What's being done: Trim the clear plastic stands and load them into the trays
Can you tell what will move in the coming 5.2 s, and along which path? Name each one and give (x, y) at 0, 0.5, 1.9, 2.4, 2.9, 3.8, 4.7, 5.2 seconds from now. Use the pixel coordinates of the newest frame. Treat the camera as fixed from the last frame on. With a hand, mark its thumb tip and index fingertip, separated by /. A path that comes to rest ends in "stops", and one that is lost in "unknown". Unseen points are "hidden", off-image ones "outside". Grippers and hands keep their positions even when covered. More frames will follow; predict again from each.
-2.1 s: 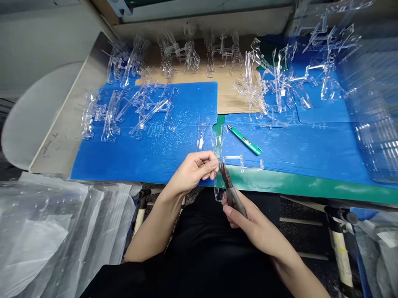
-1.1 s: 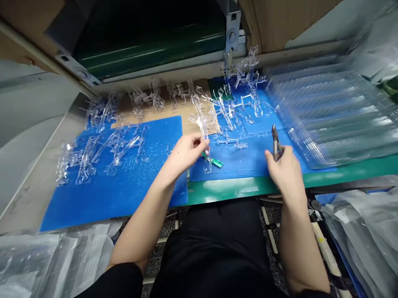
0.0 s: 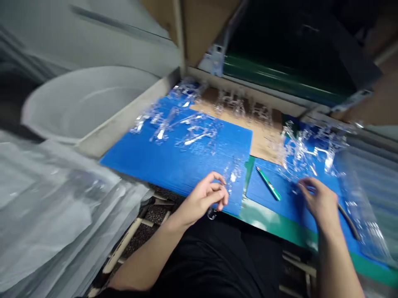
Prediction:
green utility knife: (268, 184) (268, 184) (318, 245) (315, 254) (312, 239) (314, 234) (312, 256) (313, 257)
clear plastic stand: (221, 195) hidden (283, 224) (290, 235) (288, 240) (296, 238) (302, 251) (298, 250)
clear plastic sprue: (292, 180) (172, 12) hidden hidden hidden hidden hidden hidden
right hand: (298, 181)/(297, 183) (206, 43)/(198, 23) (323, 249)/(314, 236) (325, 262)/(315, 246) (321, 247)/(310, 235) (309, 235)/(303, 234) (317, 264)/(313, 252) (317, 266)/(314, 257)

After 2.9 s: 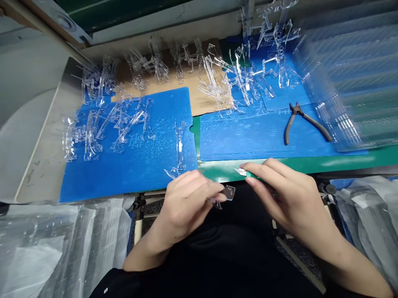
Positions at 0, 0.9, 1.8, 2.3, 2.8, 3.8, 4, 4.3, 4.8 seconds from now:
green utility knife: (250, 175) (249, 168) (238, 195) (238, 195) (243, 179) (255, 177) (263, 173) (268, 176) (249, 170)
clear plastic stand: (210, 190) (212, 186) (224, 195) (224, 195) (223, 198) (198, 165) (208, 162) (223, 168) (206, 173)
left hand: (220, 194)/(223, 192) (206, 182)/(213, 190) (214, 193)/(217, 198) (213, 192)/(217, 197) (218, 197)/(217, 204) (167, 153)/(172, 151) (174, 157)/(179, 147) (214, 189)/(178, 150) (213, 177)/(218, 176)
right hand: (251, 180)/(242, 172) (237, 174)/(234, 175) (240, 201)/(226, 194) (240, 202)/(227, 197) (242, 185)/(232, 179) (233, 179)/(235, 178) (241, 172)/(240, 175) (241, 175)/(244, 177) (246, 175)/(239, 165)

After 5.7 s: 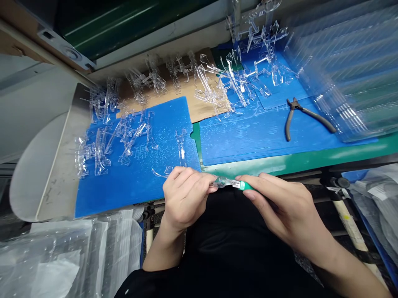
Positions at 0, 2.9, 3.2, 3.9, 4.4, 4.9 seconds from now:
green utility knife: (245, 186) hidden hidden (248, 182) (252, 185) (252, 179)
clear plastic stand: (181, 149) hidden hidden (210, 169) (216, 172) (215, 172)

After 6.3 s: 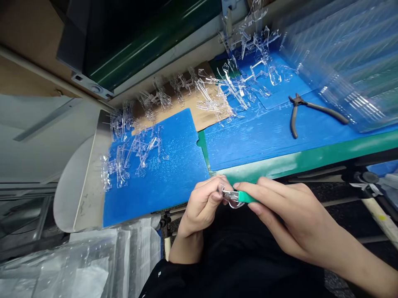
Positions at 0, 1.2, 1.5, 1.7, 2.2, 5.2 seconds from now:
green utility knife: (246, 197) (256, 176) (268, 182) (267, 184) (270, 189) hidden
clear plastic stand: (228, 197) (229, 193) (232, 198) (236, 202) (237, 204) hidden
left hand: (219, 196)/(228, 204) (219, 192)/(235, 202) (223, 194)/(238, 206) (228, 198)/(240, 211) (229, 200)/(241, 213) unknown
right hand: (253, 200)/(236, 189) (257, 179)/(244, 170) (246, 185)/(242, 177) (241, 185)/(245, 198) (248, 186)/(251, 203) unknown

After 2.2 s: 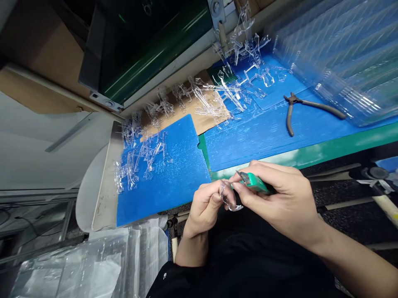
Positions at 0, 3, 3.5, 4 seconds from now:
green utility knife: (255, 183) hidden (265, 121) hidden
clear ribbed plastic tray: (84, 269) hidden hidden outside

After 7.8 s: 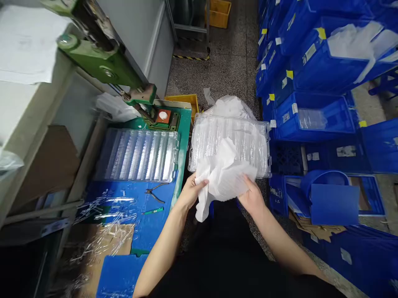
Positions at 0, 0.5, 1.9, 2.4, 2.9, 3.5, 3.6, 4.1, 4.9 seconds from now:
white foam sheet: (223, 176) (229, 169) (231, 138) stops
white foam sheet: hidden hidden hidden (232, 108) (234, 87) (225, 174) (223, 181) (240, 162) (230, 154)
left hand: (210, 180)/(207, 173) (186, 153)/(184, 155) (205, 124)/(197, 120) (205, 136)/(202, 137) (218, 134)/(208, 128) (208, 168)/(202, 162) (207, 173)/(201, 167) (212, 151)/(207, 158) (203, 144)/(199, 149)
right hand: (245, 176)/(236, 173) (264, 164)/(263, 161) (263, 111)/(266, 111) (225, 114)/(225, 112) (229, 102)/(226, 106) (262, 158)/(247, 153) (260, 166)/(244, 165) (270, 165)/(267, 165) (242, 153)/(248, 142)

